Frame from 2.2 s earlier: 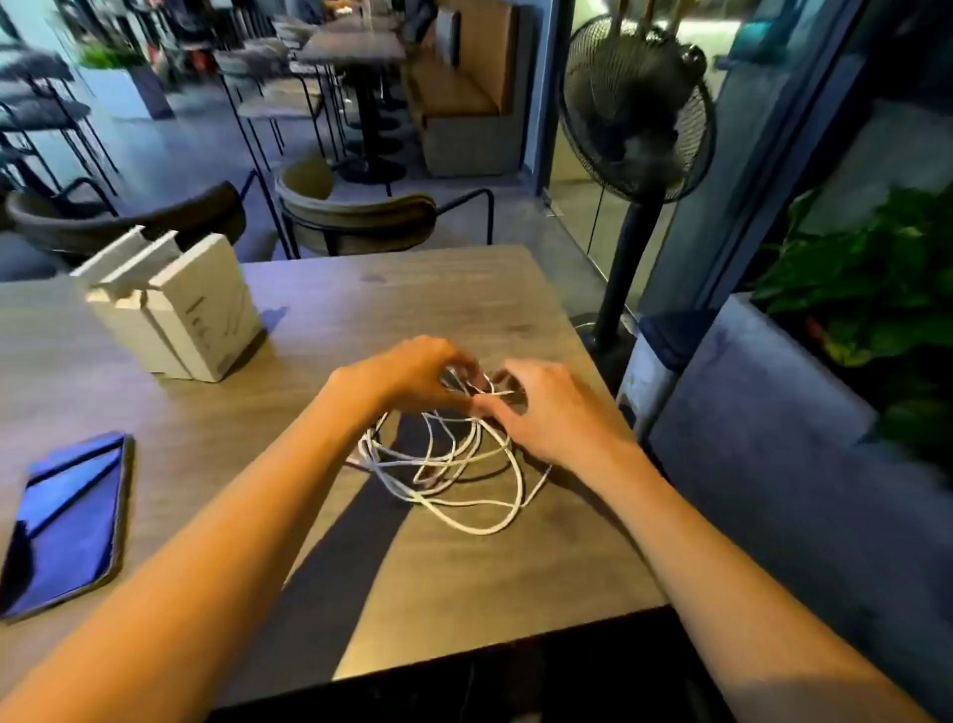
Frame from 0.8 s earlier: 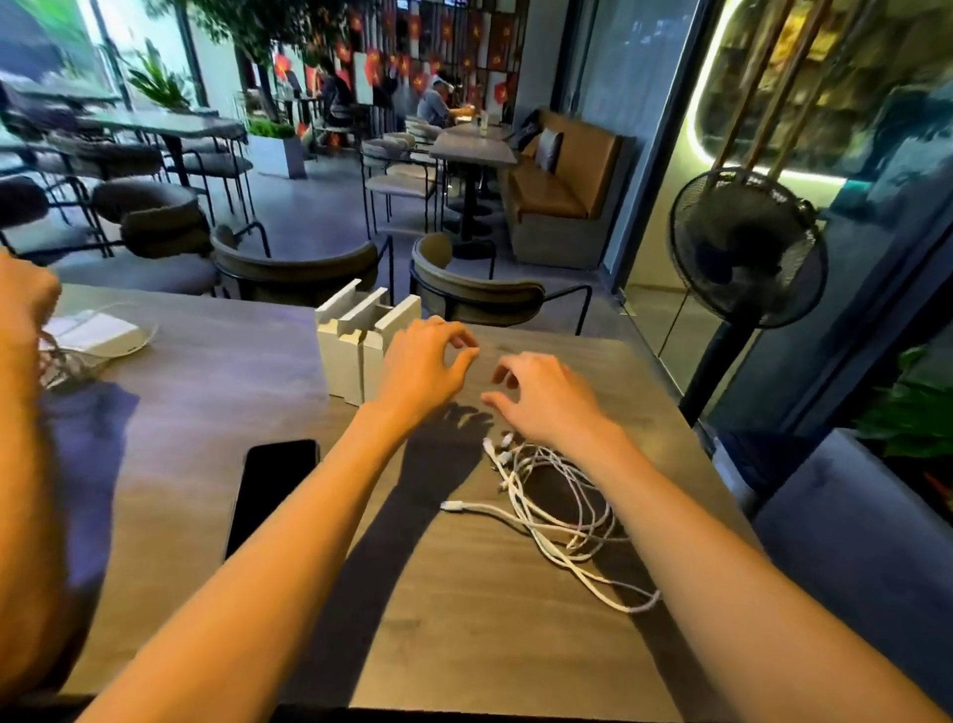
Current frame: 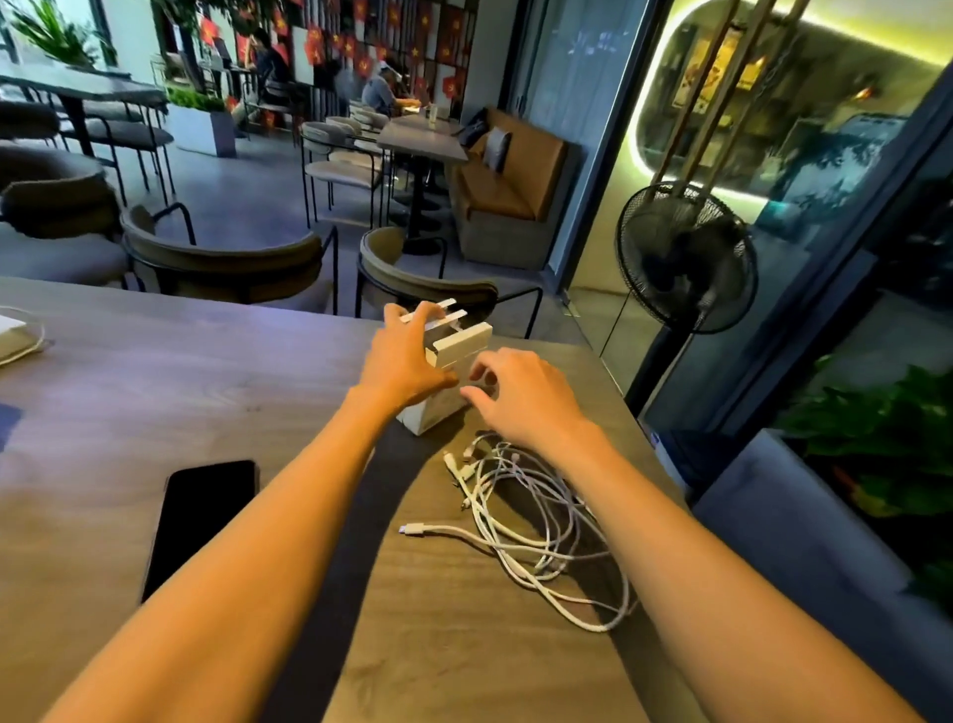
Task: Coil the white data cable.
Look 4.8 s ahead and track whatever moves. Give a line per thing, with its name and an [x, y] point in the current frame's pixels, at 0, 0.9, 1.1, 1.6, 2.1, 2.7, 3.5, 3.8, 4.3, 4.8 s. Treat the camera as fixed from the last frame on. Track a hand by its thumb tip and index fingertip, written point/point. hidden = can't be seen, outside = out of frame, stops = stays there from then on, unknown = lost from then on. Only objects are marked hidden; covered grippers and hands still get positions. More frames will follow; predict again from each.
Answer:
white USB-A data cable: [551, 514] [551, 514] [552, 501] [699, 357] [762, 328] [792, 281] [658, 334] [659, 348] [712, 386] [705, 378]
thicker white USB-C cables: [524, 544] [524, 544] [524, 544] [524, 544] [524, 544] [592, 534] [575, 518] [575, 518] [578, 518] [570, 510]
white packaging box: [454, 373] [610, 399] [626, 402] stops
pair of open white boxes: [432, 328] [620, 344] [652, 348] stops
left hand: [463, 380]/[443, 315] [619, 375]/[608, 322] [633, 391]/[628, 387] [648, 382]/[630, 421] [645, 317]/[657, 343] [657, 485]/[652, 481] [656, 328]/[667, 357] [612, 360]/[641, 411] [594, 425]/[584, 451] [541, 437]/[525, 397]
right hand: [460, 386]/[469, 372] [572, 449]/[586, 457] [575, 471]/[588, 492] [752, 317]/[784, 368] [899, 307]/[854, 360] [900, 195]/[866, 248] [604, 395]/[601, 399] [692, 295]/[672, 330] [791, 339]/[755, 354] [807, 341]/[839, 385]

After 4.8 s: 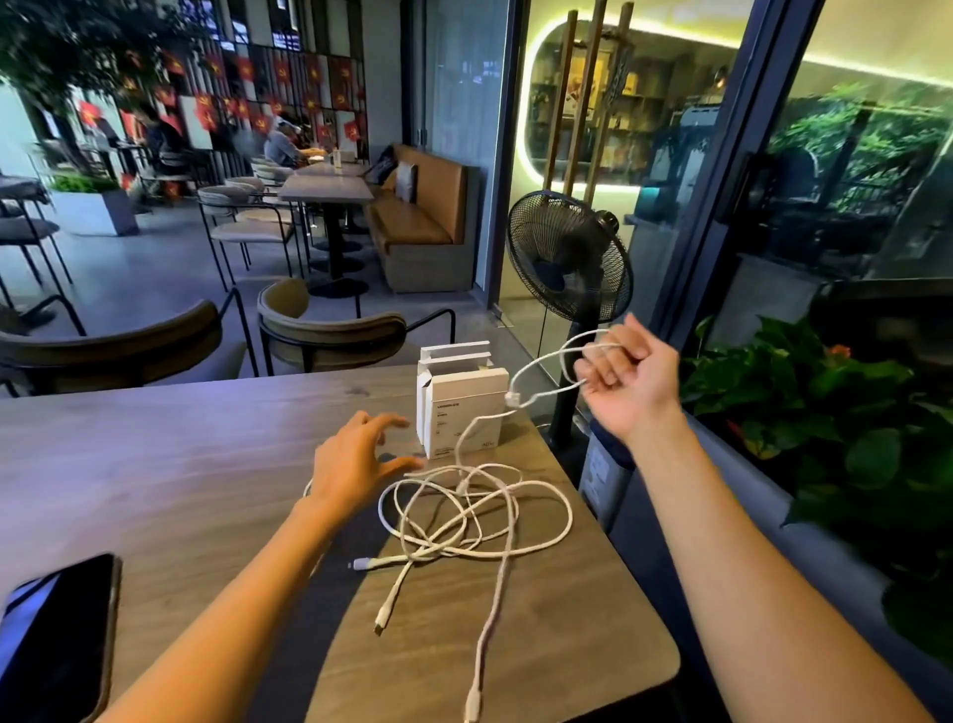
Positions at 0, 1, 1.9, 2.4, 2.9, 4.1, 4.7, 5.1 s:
white USB-A data cable: [551, 373] [495, 397] [529, 326] [499, 368] [468, 355] [478, 391] [455, 446] [468, 467]
thicker white USB-C cables: [465, 525] [459, 500] [427, 502] [412, 550] [427, 541] [401, 545] stops
left hand: [424, 460]/[406, 425] [469, 361]/[488, 356] [394, 498]/[424, 430] [441, 404]/[449, 404] [447, 364]/[448, 352] [404, 373]/[411, 394] [407, 334]/[425, 350] [428, 346]/[434, 366]
right hand: [617, 323]/[636, 358] [457, 433]/[448, 428] [564, 304]/[562, 305] [492, 348]/[494, 361] [452, 366]/[440, 385] [501, 350]/[480, 369] [446, 459]/[453, 471] [462, 394]/[474, 473]

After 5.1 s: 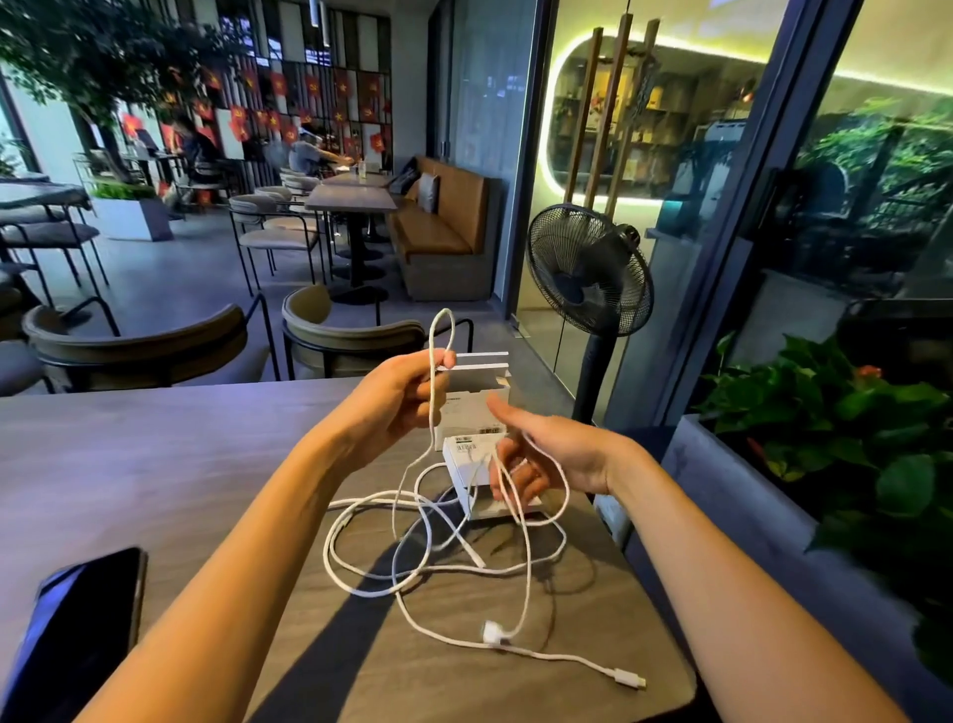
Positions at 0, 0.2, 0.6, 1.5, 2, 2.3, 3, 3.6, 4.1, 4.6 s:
white USB-A data cable: [484, 477] [503, 461] [506, 472] [490, 495] [502, 455] [463, 440] [458, 411] [482, 372] [457, 391] [478, 385]
left hand: [448, 355]/[453, 375] [450, 361]/[461, 390] [435, 375]/[437, 396] [452, 405]/[439, 445] [437, 351]/[442, 374] [449, 341]/[474, 362] [455, 341]/[481, 360] [443, 336]/[432, 377] [449, 356]/[462, 388] [460, 362]/[440, 400]
right hand: [480, 403]/[490, 482] [484, 436]/[512, 513] [511, 422]/[529, 438] [512, 477]/[522, 470] [508, 343]/[497, 377] [447, 443]/[440, 486] [461, 414]/[450, 456] [494, 336]/[496, 369] [451, 414]/[445, 441] [473, 348]/[476, 361]

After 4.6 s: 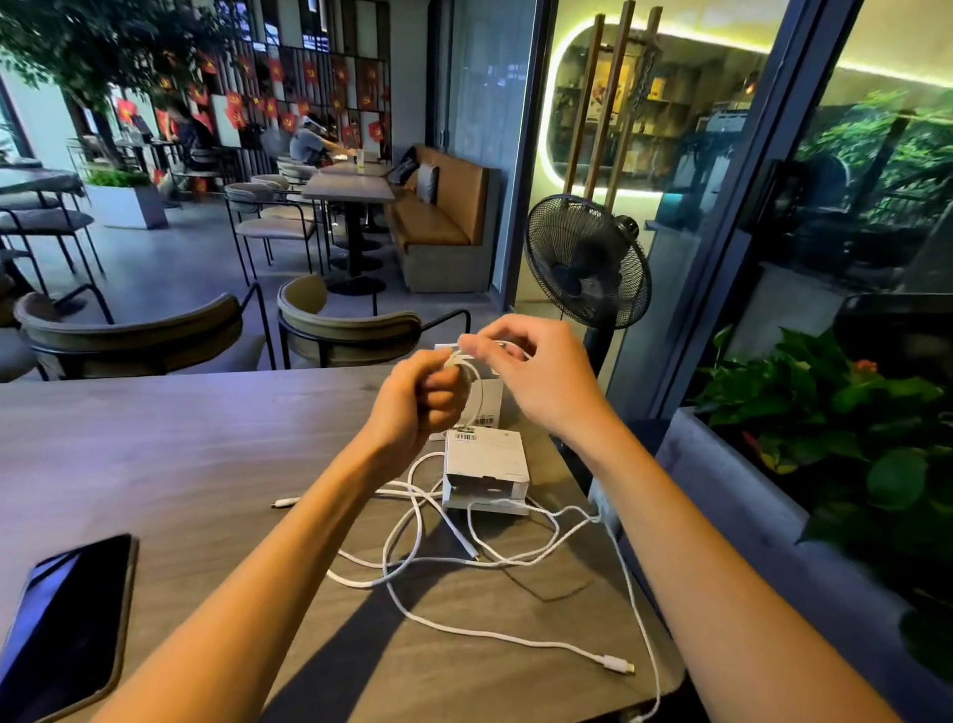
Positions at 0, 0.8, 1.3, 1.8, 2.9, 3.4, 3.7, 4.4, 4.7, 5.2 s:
white USB-A data cable: [471, 373] [461, 362] [465, 390] [470, 346] [441, 360] [453, 374] [442, 365] [439, 371] [439, 387] [461, 398]
left hand: [453, 349]/[432, 387] [437, 323]/[429, 366] [461, 365]/[452, 412] [439, 308]/[442, 342] [446, 326]/[446, 366] [444, 333]/[414, 369] [417, 323]/[422, 365] [417, 328]/[424, 370] [422, 348]/[388, 379] [444, 358]/[428, 400]
right hand: [465, 335]/[469, 349] [479, 333]/[468, 364] [467, 358]/[481, 371] [486, 372]/[471, 393] [443, 420]/[417, 442] [489, 357]/[474, 363] [446, 427]/[427, 437] [488, 454]/[471, 449] [546, 370]/[536, 372] [485, 371]/[469, 379]

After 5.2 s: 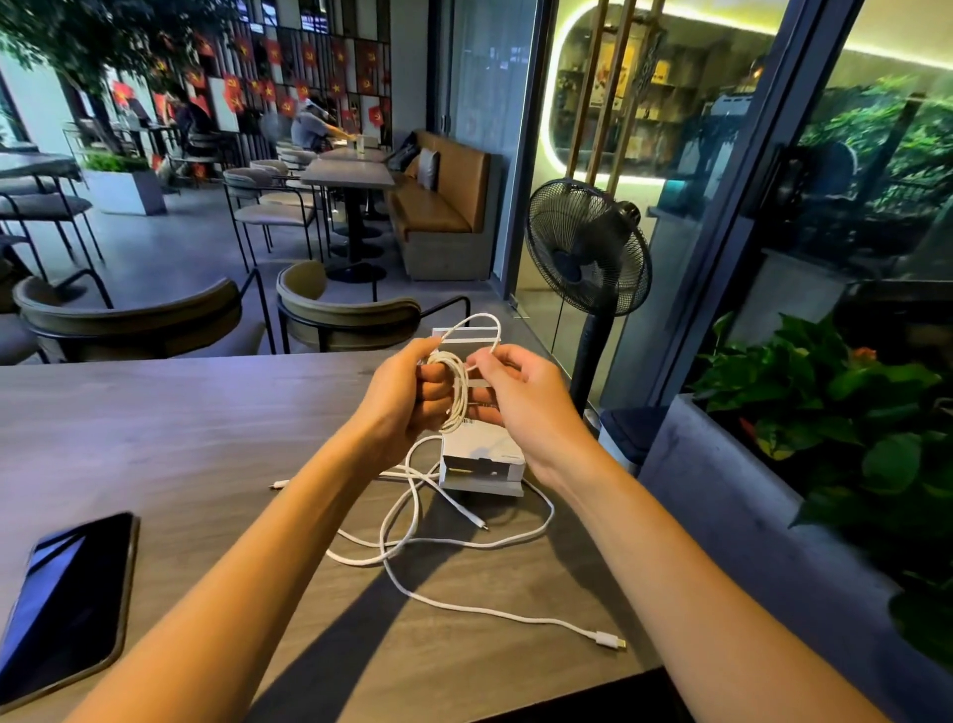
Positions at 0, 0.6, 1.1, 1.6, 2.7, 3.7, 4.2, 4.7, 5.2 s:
white USB-A data cable: [457, 380] [480, 359] [469, 384] [440, 377] [475, 397] [450, 375] [477, 395] [477, 388] [483, 385]
left hand: [440, 340]/[423, 381] [457, 334]/[476, 368] [446, 351]/[458, 387] [415, 340]/[407, 360] [454, 378]/[450, 395] [425, 351]/[439, 366] [468, 394]/[487, 398] [466, 386]/[477, 388] [472, 386]/[485, 384]
right hand: [481, 353]/[465, 362] [483, 346]/[502, 329] [465, 370]/[474, 353] [442, 455]/[441, 427] [446, 400]/[468, 379] [463, 432]/[464, 406] [502, 405]/[501, 384] [502, 381]/[513, 361] [488, 386]/[489, 385]

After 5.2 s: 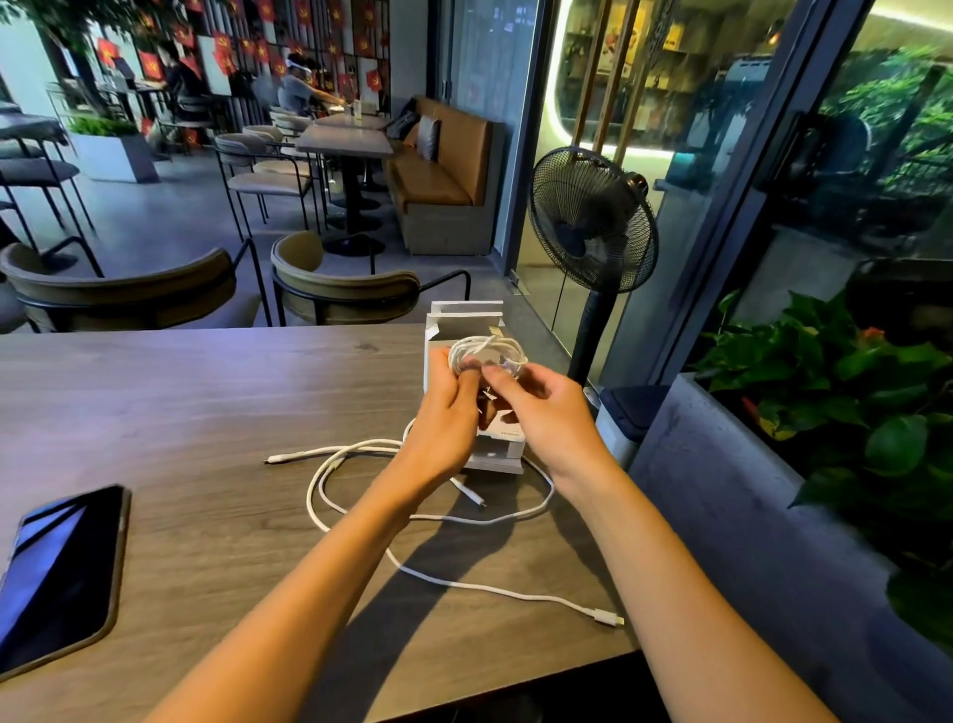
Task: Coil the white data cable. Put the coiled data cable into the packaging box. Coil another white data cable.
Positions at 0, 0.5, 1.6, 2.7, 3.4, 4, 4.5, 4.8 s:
white USB-A data cable: [485, 359] [496, 353] [510, 383] [492, 402] hidden hidden hidden hidden
white packaging box: [496, 443] [496, 443] [486, 427] [487, 416] [495, 424] [488, 421] [357, 364] [354, 367]
left hand: [473, 361]/[488, 358] [485, 360]/[491, 374] [479, 449]/[471, 422] [460, 395]/[468, 394] [452, 363]/[461, 374] [470, 418]/[461, 382] [347, 365]/[322, 344] [361, 372]/[312, 348]
right hand: [490, 361]/[491, 359] [506, 346]/[513, 345] [520, 381]/[524, 377] [505, 403]/[500, 377] [500, 407]/[517, 381] [501, 409]/[514, 370] [511, 388]/[516, 367] [482, 414]/[485, 396]

